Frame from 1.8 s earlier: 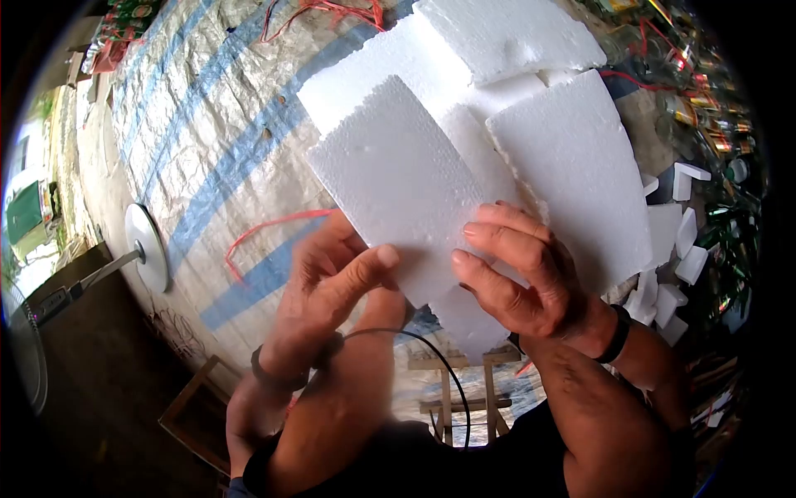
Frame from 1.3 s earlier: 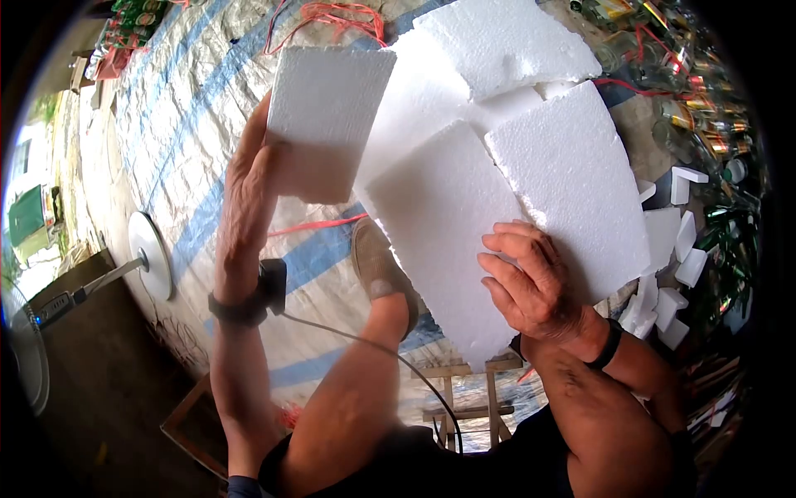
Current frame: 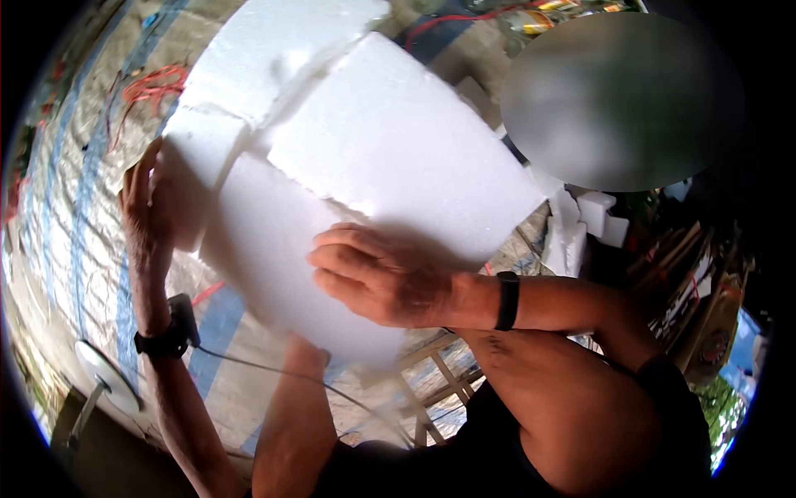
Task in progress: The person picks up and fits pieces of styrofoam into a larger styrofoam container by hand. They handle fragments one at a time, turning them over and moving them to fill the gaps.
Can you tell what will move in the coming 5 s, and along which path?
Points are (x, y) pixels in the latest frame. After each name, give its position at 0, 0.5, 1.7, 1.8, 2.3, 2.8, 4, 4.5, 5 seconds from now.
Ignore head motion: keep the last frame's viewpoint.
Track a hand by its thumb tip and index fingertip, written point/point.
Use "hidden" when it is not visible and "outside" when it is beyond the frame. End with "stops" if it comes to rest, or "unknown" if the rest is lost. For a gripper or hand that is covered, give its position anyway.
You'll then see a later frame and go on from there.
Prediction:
small rectangular styrofoam slab: (199, 168) (172, 184) stops
wide notched styrofoam slab: (541, 178) (541, 178) (543, 151) (544, 150) (548, 153) (527, 66) (370, 16) (258, 37) (326, 64)
left hand: (154, 178)/(157, 137) (273, 162)/(250, 94) unknown
right hand: (343, 282)/(326, 270) (348, 288)/(344, 274) (559, 158)/(567, 172) (557, 155)/(563, 171) (572, 161)/(571, 164) (588, 78)/(571, 62) outside (292, 65)/(243, 20) (371, 70)/(397, 4)

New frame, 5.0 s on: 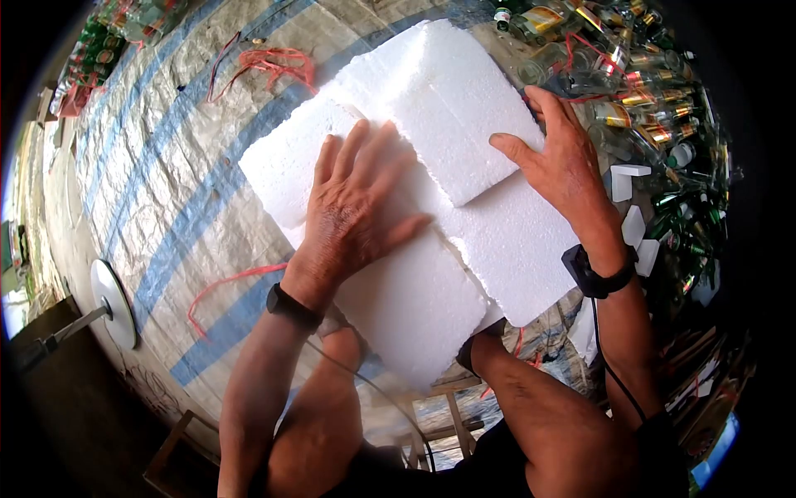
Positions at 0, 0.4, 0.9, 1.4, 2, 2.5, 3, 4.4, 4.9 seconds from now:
wide notched styrofoam slab: (460, 115) (482, 128) (474, 153) (484, 152) (434, 97) (449, 97) (464, 99) (426, 107) (426, 107)
long rectangular styrofoam slab: (597, 266) (597, 266) (597, 266) (597, 266) (597, 266) (597, 266) (597, 266) (577, 290) (648, 215)
left hand: (426, 216)/(406, 150) (429, 216)/(409, 151) (418, 214)/(403, 156) (423, 214)/(402, 153) (423, 214)/(411, 151) (415, 210)/(411, 149) (406, 199)/(439, 145) (406, 208)/(434, 151) (401, 210)/(424, 143)
right hand: (499, 136)/(531, 88) (532, 132)/(537, 116) (562, 173)/(564, 170) (559, 163)/(555, 156) (499, 139)/(506, 138) (488, 154)/(517, 146) (494, 155)/(513, 159) (588, 286)/(592, 261) (649, 237)/(648, 224)

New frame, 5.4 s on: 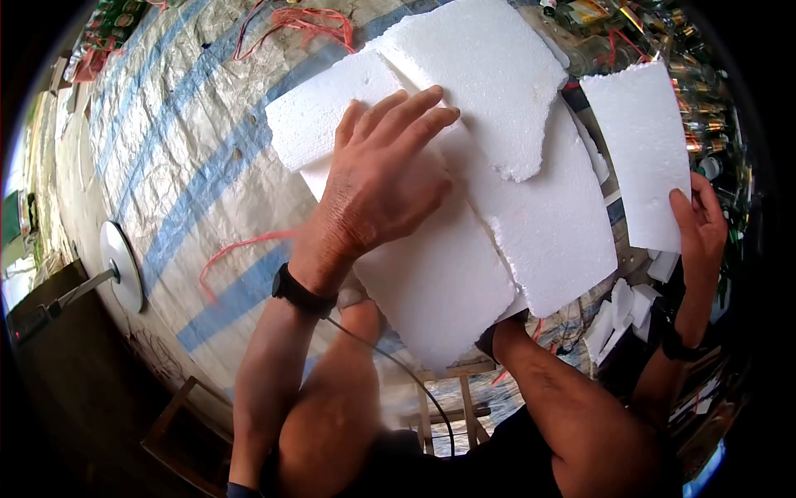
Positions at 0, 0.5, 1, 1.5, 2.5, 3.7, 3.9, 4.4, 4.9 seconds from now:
long rectangular styrofoam slab: (644, 156) (430, 155) (379, 146) (392, 155) stops
jagged tapered styrofoam fragment: hidden hidden hidden hidden hidden (686, 429) (686, 429) (629, 355) (622, 322)
left hand: (435, 177)/(454, 110) (419, 201)/(413, 193) (351, 139)/(342, 170) (303, 131)/(245, 115) (352, 137)/(275, 118) unknown
right hand: (673, 192)/(671, 175) (503, 185)/(495, 171) (485, 182)/(488, 146) (496, 109)/(520, 54) (490, 109)/(517, 60) unknown

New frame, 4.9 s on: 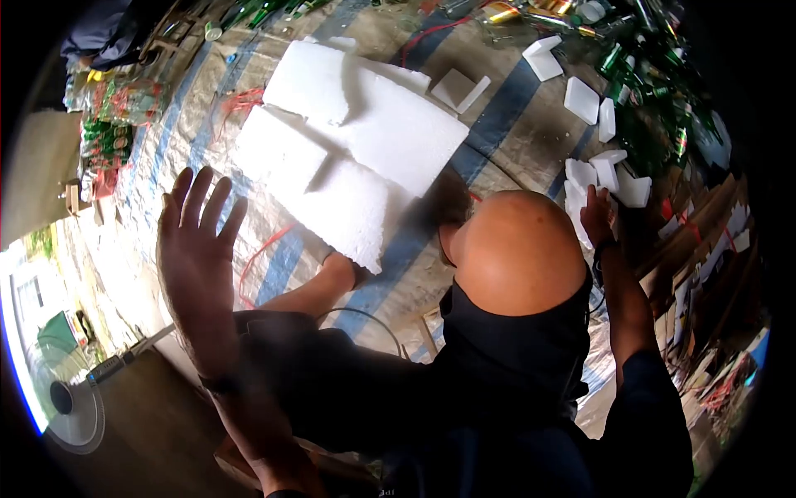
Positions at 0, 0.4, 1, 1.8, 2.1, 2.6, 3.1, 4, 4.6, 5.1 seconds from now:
jagged tapered styrofoam fragment: (587, 193) (606, 186) (480, 102) (399, 116) (406, 111) stops
small rough-edged styrofoam fragment: (577, 172) (577, 172) (577, 172) (577, 172) (577, 172) (577, 172) (577, 172) (577, 172) (567, 170) (560, 167)
left hand: (163, 200)/(189, 168) (148, 194)/(175, 158) (138, 172)/(162, 137) (121, 186)/(143, 147) (125, 187)/(146, 148) (129, 191)/(154, 147) (146, 172)/(167, 140) (196, 155)/(213, 130) (225, 151)/(233, 131) (244, 140)/(248, 121)
right hand: (588, 204)/(590, 188) (615, 190)/(615, 171) (545, 126)/(550, 120) (438, 153)/(446, 161) (439, 169)/(445, 157) (437, 158)/(453, 159) (487, 172)/(494, 171) (574, 182)/(597, 185) (571, 183)/(589, 186) (563, 186)/(591, 188)

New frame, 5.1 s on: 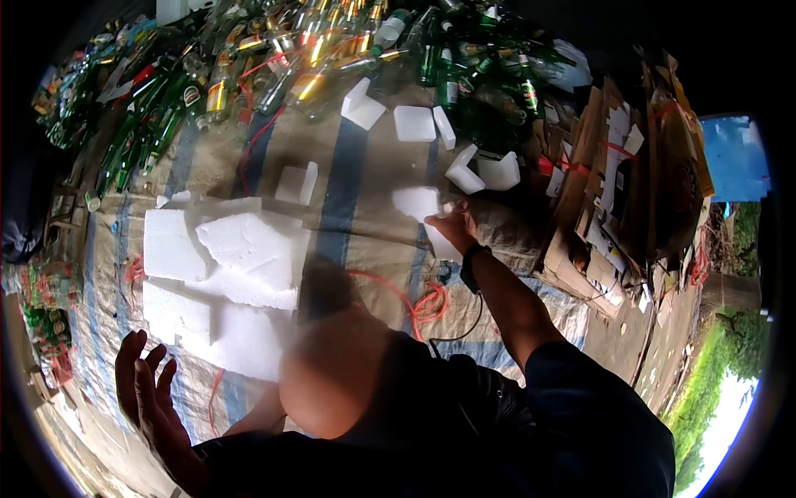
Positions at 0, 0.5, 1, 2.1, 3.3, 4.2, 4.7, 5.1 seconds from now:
small rough-edged styrofoam fragment: (417, 202) (426, 184) (211, 202) (82, 395) (77, 368) (79, 396) (77, 389) (78, 386)
angular flat styrofoam fragment: (443, 240) (447, 254) (438, 306) outside (264, 379) (255, 346) (253, 339) (250, 350)
left hand: (131, 357)/(131, 332) (141, 350)/(137, 319) (154, 372)/(141, 306) (85, 450)/(86, 436) (70, 422)/(76, 413) (81, 446)/(87, 438) stops
right hand: (428, 216)/(457, 200) (431, 210)/(449, 194) (298, 236)/(317, 131) (168, 472)/(143, 416) (284, 337)/(294, 334) (288, 336)/(296, 336) (286, 340)/(295, 345) (278, 355)/(287, 357)

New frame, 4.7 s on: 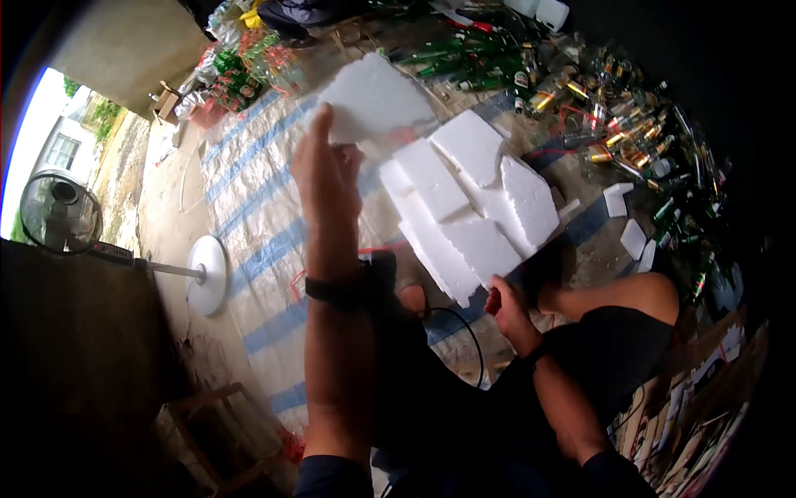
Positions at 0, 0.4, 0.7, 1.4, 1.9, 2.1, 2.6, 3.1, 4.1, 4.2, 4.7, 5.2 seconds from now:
small rough-edged styrofoam fragment: (372, 100) (368, 101) (367, 104) (433, 127) (487, 187) (504, 191) (499, 212) (497, 215) (489, 214) (492, 216) (503, 212) (503, 212)
left hand: (321, 107)/(330, 112) (324, 105)/(333, 113) (328, 104)/(336, 108) (398, 116)/(392, 122) (484, 158)/(461, 163) (465, 144)/(426, 118) (469, 140)/(439, 120) (466, 145)/(444, 125) (477, 138)/(455, 127) (489, 138)/(465, 126) (502, 148)/(481, 136) (510, 148)/(489, 138)
right hand: (493, 273)/(492, 283) (486, 274)/(483, 283) (481, 277)/(478, 288) (479, 277)/(480, 294) (516, 223)/(508, 236) (523, 205)/(522, 221) (507, 224)/(509, 238) (504, 232)/(507, 251) (499, 238)/(503, 253) (507, 238)/(508, 252) (535, 218)/(544, 227) (652, 240)/(648, 236)

